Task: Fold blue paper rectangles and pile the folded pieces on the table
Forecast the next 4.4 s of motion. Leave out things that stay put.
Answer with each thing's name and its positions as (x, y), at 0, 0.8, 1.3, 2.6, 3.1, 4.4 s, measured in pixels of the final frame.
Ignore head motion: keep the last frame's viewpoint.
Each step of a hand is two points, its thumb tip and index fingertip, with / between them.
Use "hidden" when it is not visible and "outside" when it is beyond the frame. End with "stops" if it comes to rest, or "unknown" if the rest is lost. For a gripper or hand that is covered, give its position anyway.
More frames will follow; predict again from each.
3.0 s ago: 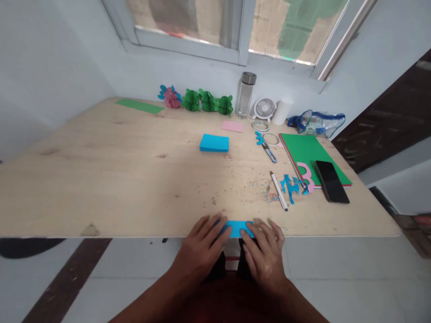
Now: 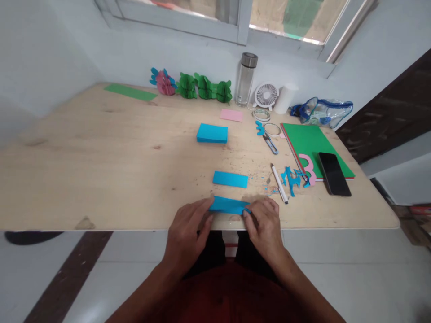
left hand: (209, 216)/(215, 202) (234, 241)/(236, 215) (233, 239)/(234, 213) (232, 239)/(235, 213) (227, 240)/(232, 220) (213, 232)/(223, 222)
right hand: (247, 212)/(244, 216) (247, 213)/(240, 205) (247, 213)/(240, 205) (250, 211)/(242, 206) stops

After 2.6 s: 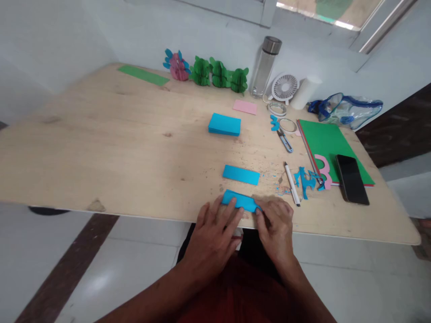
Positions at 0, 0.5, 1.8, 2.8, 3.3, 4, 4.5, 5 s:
left hand: (240, 237)/(244, 211) (235, 238)/(242, 218) (222, 228)/(233, 220) (223, 218)/(234, 215) (225, 223)/(235, 214) (222, 217)/(231, 207) (222, 209)/(226, 190) (222, 208)/(228, 192)
right hand: (261, 211)/(253, 205) (262, 211)/(254, 204) (263, 211)/(254, 203) (260, 211)/(254, 206) (260, 212)/(253, 206) (239, 215)/(232, 206) stops

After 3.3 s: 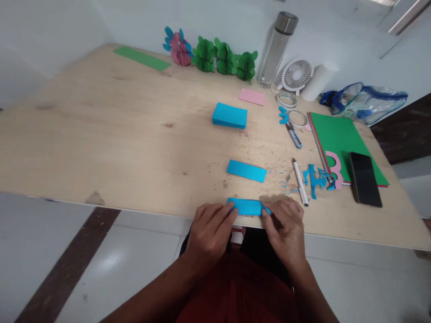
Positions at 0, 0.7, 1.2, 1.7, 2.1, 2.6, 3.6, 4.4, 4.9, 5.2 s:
blue paper rectangle: (247, 207) (243, 205) (243, 205) (243, 205) (243, 205) (243, 204) (243, 204) stops
left hand: (229, 222)/(240, 213) (226, 216)/(237, 206) (227, 207)/(231, 188) (227, 206)/(233, 189) (226, 205)/(232, 189) (225, 205)/(233, 190) stops
right hand: (266, 211)/(260, 204) (245, 214)/(236, 204) (244, 215)/(238, 203) (244, 214)/(238, 202) (244, 214)/(237, 202) (243, 213)/(236, 199) (244, 211)/(233, 197) (241, 210)/(234, 194) (240, 211)/(237, 200) (241, 210)/(236, 197)

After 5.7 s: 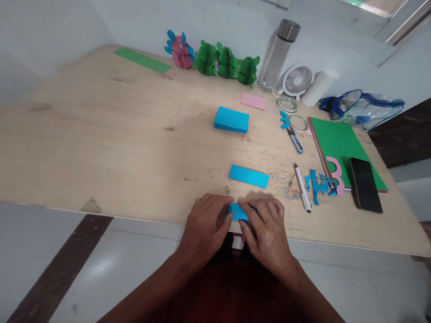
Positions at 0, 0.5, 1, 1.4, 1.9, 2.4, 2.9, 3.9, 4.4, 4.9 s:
blue paper rectangle: (243, 212) (244, 211) (243, 211) (244, 211) (244, 211) (244, 211) (249, 212) (250, 212) stops
left hand: (228, 212)/(233, 205) (231, 240)/(242, 227) (230, 237)/(240, 222) stops
right hand: (243, 221)/(239, 206) (245, 219)/(238, 205) (243, 217)/(237, 207) (243, 217)/(238, 208) (243, 217)/(237, 208) (244, 218)/(238, 208) (261, 231)/(255, 214) (249, 235)/(242, 217) (278, 241)/(273, 223) (275, 229)/(273, 208)

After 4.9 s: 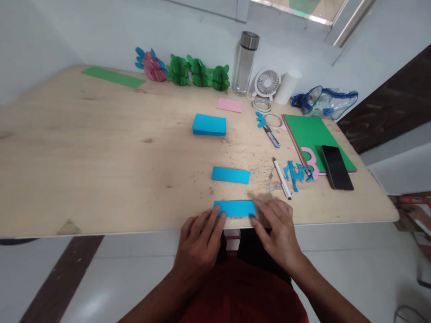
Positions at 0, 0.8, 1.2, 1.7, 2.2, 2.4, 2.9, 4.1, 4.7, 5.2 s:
left hand: (217, 233)/(225, 216) (220, 232)/(232, 216) (221, 233)/(231, 217) (222, 233)/(232, 217) (222, 233)/(231, 217) (222, 234)/(231, 216) (227, 236)/(233, 215) (226, 233)/(234, 213) (228, 233)/(238, 214) (231, 234)/(239, 214)
right hand: (258, 218)/(253, 199) (256, 214)/(251, 193) (256, 220)/(253, 202) (256, 218)/(253, 219) (257, 218)/(254, 222) (256, 215)/(254, 221) (254, 215)/(251, 212) (256, 211)/(255, 218) (255, 208)/(254, 215) (254, 208)/(254, 215)

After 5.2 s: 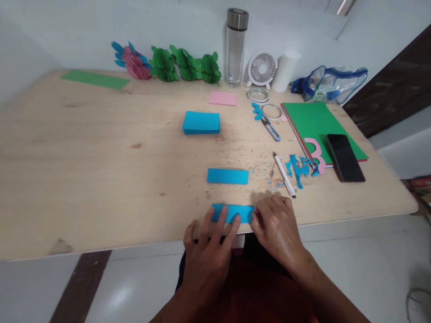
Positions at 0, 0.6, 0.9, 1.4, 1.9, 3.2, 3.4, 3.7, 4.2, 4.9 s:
left hand: (232, 240)/(240, 219) (237, 241)/(247, 225) (237, 240)/(247, 226) (240, 244)/(248, 224) (241, 244)/(248, 225) (242, 244)/(250, 224) (242, 243)/(250, 224) (241, 243)/(250, 224) (222, 243)/(233, 222) (217, 243)/(228, 225)
right hand: (256, 211)/(256, 219) (255, 211)/(257, 220) (255, 211)/(257, 219) (255, 211)/(258, 218) (259, 226)/(253, 219) (258, 239)/(250, 219) stops

